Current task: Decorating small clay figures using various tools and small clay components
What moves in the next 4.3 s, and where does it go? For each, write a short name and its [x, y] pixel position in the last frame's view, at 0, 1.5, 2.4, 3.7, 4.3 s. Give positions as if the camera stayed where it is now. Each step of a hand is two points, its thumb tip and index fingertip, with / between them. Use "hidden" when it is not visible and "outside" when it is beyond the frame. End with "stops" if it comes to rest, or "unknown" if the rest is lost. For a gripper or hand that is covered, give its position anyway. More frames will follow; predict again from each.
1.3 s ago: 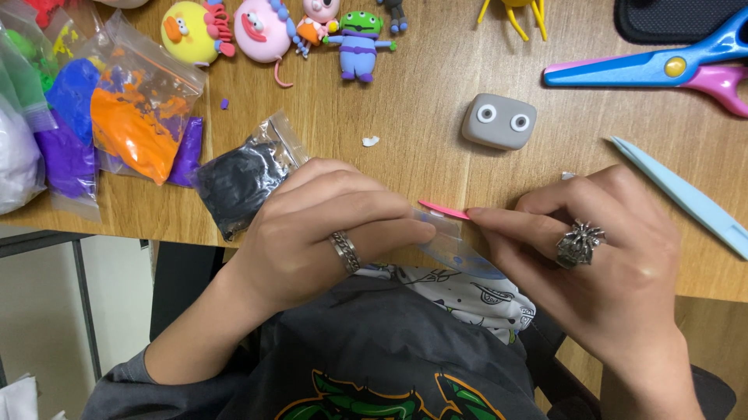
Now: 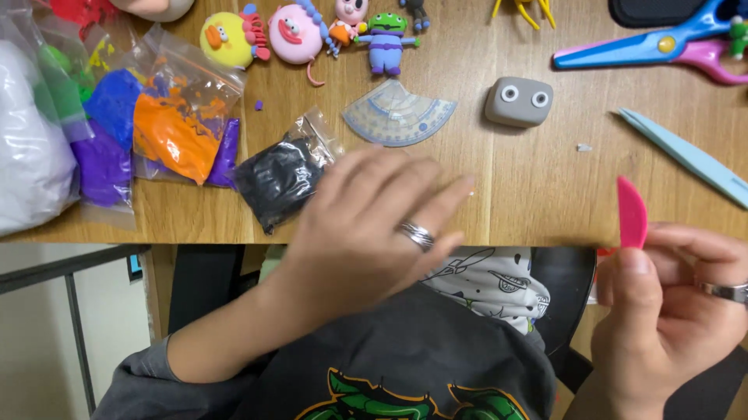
pink plastic clay knife: [632, 233] [568, 258] [476, 229] [488, 229] [551, 228]
left hand: [468, 232]/[466, 177] [462, 271]/[479, 185] [437, 237]/[449, 185] [435, 233]/[446, 178] [450, 252]/[458, 174]
right hand: [639, 246]/[652, 241] [565, 257]/[581, 241] [478, 240]/[477, 263] [483, 240]/[471, 277] [550, 224]/[562, 233]

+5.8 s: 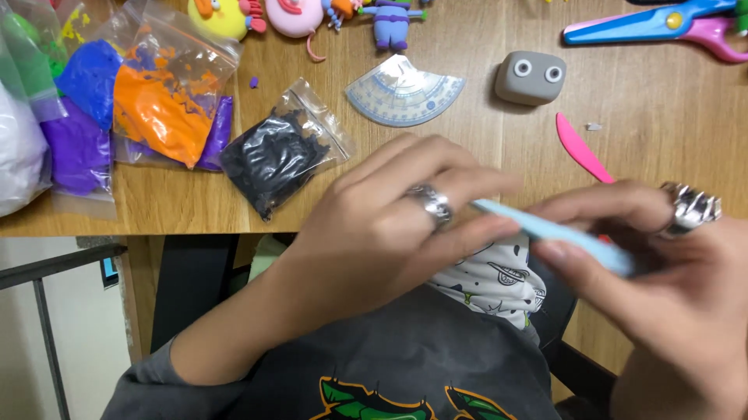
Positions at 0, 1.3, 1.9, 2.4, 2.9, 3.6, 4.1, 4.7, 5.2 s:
light blue tweezers: [555, 236] [628, 179] [610, 188] [606, 186] [608, 184] [605, 187] [605, 187] [617, 185] [633, 183]
left hand: [514, 224]/[508, 183] [463, 186]/[470, 150] [464, 184]/[467, 156] [464, 184]/[467, 156] [467, 186]/[469, 158] [466, 184]/[469, 159] [467, 186]/[470, 158] [472, 186]/[482, 161] [477, 185]/[482, 156]
right hand: [538, 250]/[543, 222] [586, 187]/[620, 167] [573, 189]/[589, 167] [569, 186]/[585, 164] [571, 185]/[588, 160] [568, 187]/[585, 163] [566, 187]/[583, 160] [578, 182]/[595, 157] [593, 177]/[614, 149]

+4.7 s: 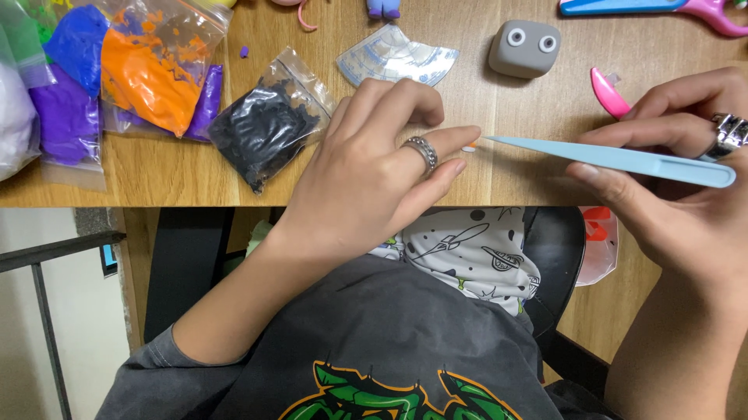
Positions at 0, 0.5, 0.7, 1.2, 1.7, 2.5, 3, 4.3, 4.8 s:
clear plastic protractor: [395, 58] [395, 58] [395, 58] [395, 58] [395, 58] [395, 58] [395, 58] [518, 159] [517, 145]
light blue tweezers: [611, 157] [624, 153] [623, 152] [657, 140] [724, 115] [729, 117] hidden [732, 106] [732, 106]
tiny orange and white clay piece: [469, 147] [470, 146] [471, 147] hidden hidden hidden [392, 57] hidden hidden
left hand: [463, 158]/[474, 132] [468, 156]/[474, 127] [471, 152]/[471, 128] [473, 152]/[461, 146] [469, 149]/[460, 142] [396, 59]/[382, 47] [388, 95]/[348, 50] [481, 181]/[506, 119] [479, 160]/[497, 99]
right hand: [572, 158]/[591, 133] [588, 153]/[610, 124] [589, 148]/[611, 127] [625, 146]/[651, 123] [682, 95]/[719, 83] [708, 115]/[730, 84] unknown

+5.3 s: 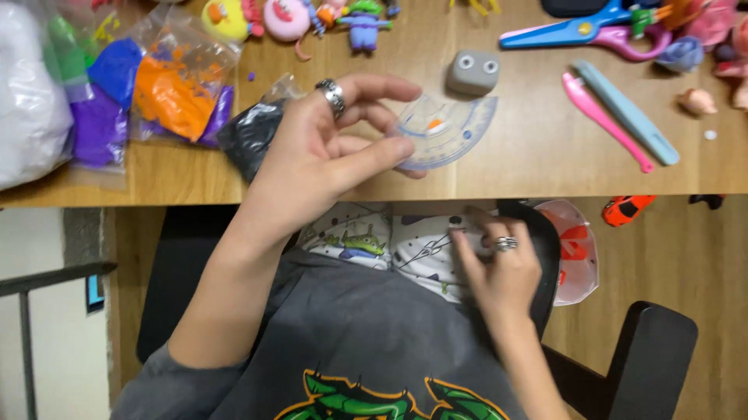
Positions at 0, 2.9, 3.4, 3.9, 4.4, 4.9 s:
pink plastic clay knife: [608, 123] [608, 123] [608, 123] [608, 123] [575, 161] [571, 186]
clear plastic protractor: [444, 132] [481, 82] [483, 88] [474, 77] [471, 54] [502, 4]
tiny orange and white clay piece: [435, 124] [465, 85] [470, 88] [460, 80] [457, 56] [489, 13]
left hand: [410, 148]/[416, 95] [433, 116]/[453, 62] [441, 120]/[461, 64] [432, 108]/[457, 56] [438, 87]/[460, 34] [465, 57]/outside
right hand: [458, 231]/[475, 224] outside outside [724, 91]/outside [580, 169]/[589, 162] [607, 203]/[590, 179]

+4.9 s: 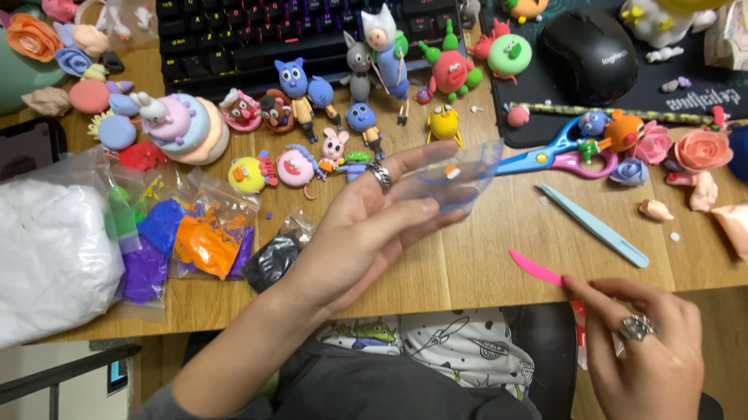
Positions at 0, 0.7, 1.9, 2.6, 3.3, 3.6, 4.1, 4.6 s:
pink plastic clay knife: [559, 279] [571, 285] [442, 58] [410, 85] [414, 96] stops
clear plastic protractor: [458, 178] [424, 106] [367, 58] [390, 90] stops
tiny orange and white clay piece: [452, 171] [414, 102] [366, 53] [381, 85] [381, 91] stops
left hand: [436, 211]/[454, 151] [416, 107]/[426, 82] [359, 73]/[367, 24] [370, 89]/[388, 64] stops
right hand: [596, 295]/[573, 275] [591, 297]/[585, 292] [460, 76]/[463, 73] [424, 100]/[439, 100] [427, 99]/[437, 103] [426, 100]/[434, 104] stops

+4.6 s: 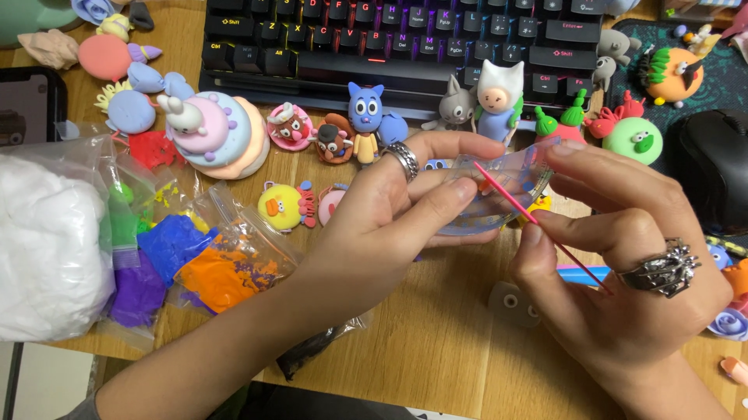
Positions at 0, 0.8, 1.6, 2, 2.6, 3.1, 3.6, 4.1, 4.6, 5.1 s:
right hand: [536, 205]/[545, 227] [538, 208]/[548, 233] [540, 204]/[547, 231] [536, 205]/[546, 232] [542, 208]/[554, 236] [538, 207]/[554, 232] [532, 208]/[548, 230] [536, 209]/[547, 231] [535, 211]/[558, 239] [529, 216]/[546, 236]

